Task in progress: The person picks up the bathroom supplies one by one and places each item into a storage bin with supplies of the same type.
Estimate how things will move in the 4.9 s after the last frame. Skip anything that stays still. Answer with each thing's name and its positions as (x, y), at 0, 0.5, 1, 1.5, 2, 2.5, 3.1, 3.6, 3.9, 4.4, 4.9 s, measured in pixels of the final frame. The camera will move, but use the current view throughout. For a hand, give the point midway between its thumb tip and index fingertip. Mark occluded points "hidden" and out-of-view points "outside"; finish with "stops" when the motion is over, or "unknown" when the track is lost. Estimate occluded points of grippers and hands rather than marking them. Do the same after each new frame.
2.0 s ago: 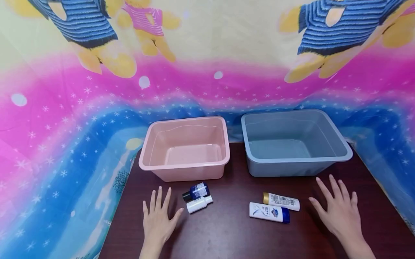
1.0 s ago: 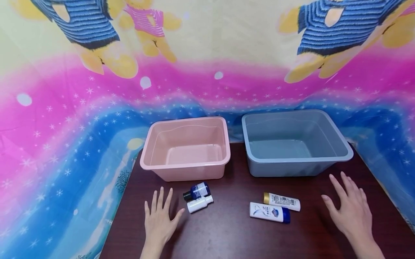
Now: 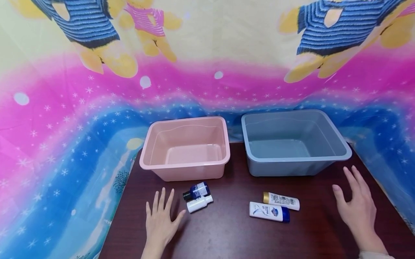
right hand: (344, 176) (350, 171) (352, 164) (356, 158) (359, 152) (361, 150) (355, 150) (351, 150) stops

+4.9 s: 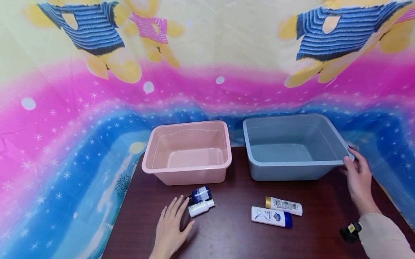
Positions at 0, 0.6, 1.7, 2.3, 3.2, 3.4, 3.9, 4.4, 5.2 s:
left hand: (193, 211) (198, 214) (209, 221) (219, 224) (240, 235) (244, 236) (256, 240) (268, 244) (276, 236)

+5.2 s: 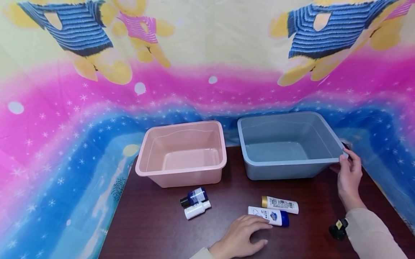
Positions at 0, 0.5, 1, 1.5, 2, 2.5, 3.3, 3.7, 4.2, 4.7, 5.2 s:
white bottle with blue cap: (268, 217) (268, 217) (269, 217) (269, 217) (269, 217) (269, 217) (272, 218) (275, 214) (277, 209) (279, 203) (276, 196)
left hand: (273, 236) (275, 226) (275, 217) (277, 218) (277, 219) (276, 219) (279, 220) (282, 216) (283, 211) (285, 206) (282, 198)

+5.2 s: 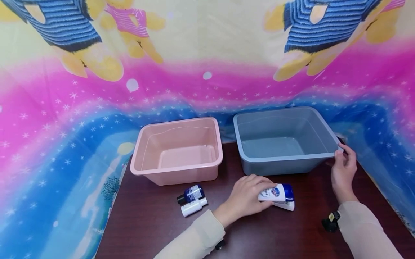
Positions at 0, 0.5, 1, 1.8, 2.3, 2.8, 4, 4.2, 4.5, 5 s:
white bottle with blue cap: (272, 192) (268, 187) (266, 180) (266, 166) (265, 155) (270, 151) (275, 141) (276, 141) (271, 140) (268, 141)
left hand: (278, 195) (273, 189) (271, 182) (272, 167) (271, 157) (276, 153) (281, 142) (281, 142) (276, 142) (273, 142)

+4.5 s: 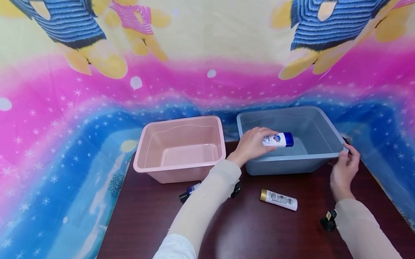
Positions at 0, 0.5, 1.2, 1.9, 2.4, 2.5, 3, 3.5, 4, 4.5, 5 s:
white bottle with blue cap: (275, 140) (272, 140) (270, 142) (270, 142) (265, 153) stops
left hand: (281, 141) (277, 141) (274, 143) (273, 144) (273, 143) (274, 142) (274, 140) (275, 140) (277, 142) (285, 156) (293, 172)

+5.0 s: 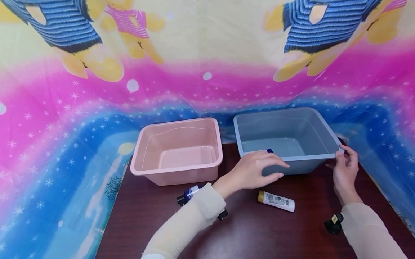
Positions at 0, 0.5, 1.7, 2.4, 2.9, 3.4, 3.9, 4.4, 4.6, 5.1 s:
left hand: (288, 172) (289, 184) (291, 205) (289, 206) (288, 202) (287, 202) (287, 202) (287, 204) stops

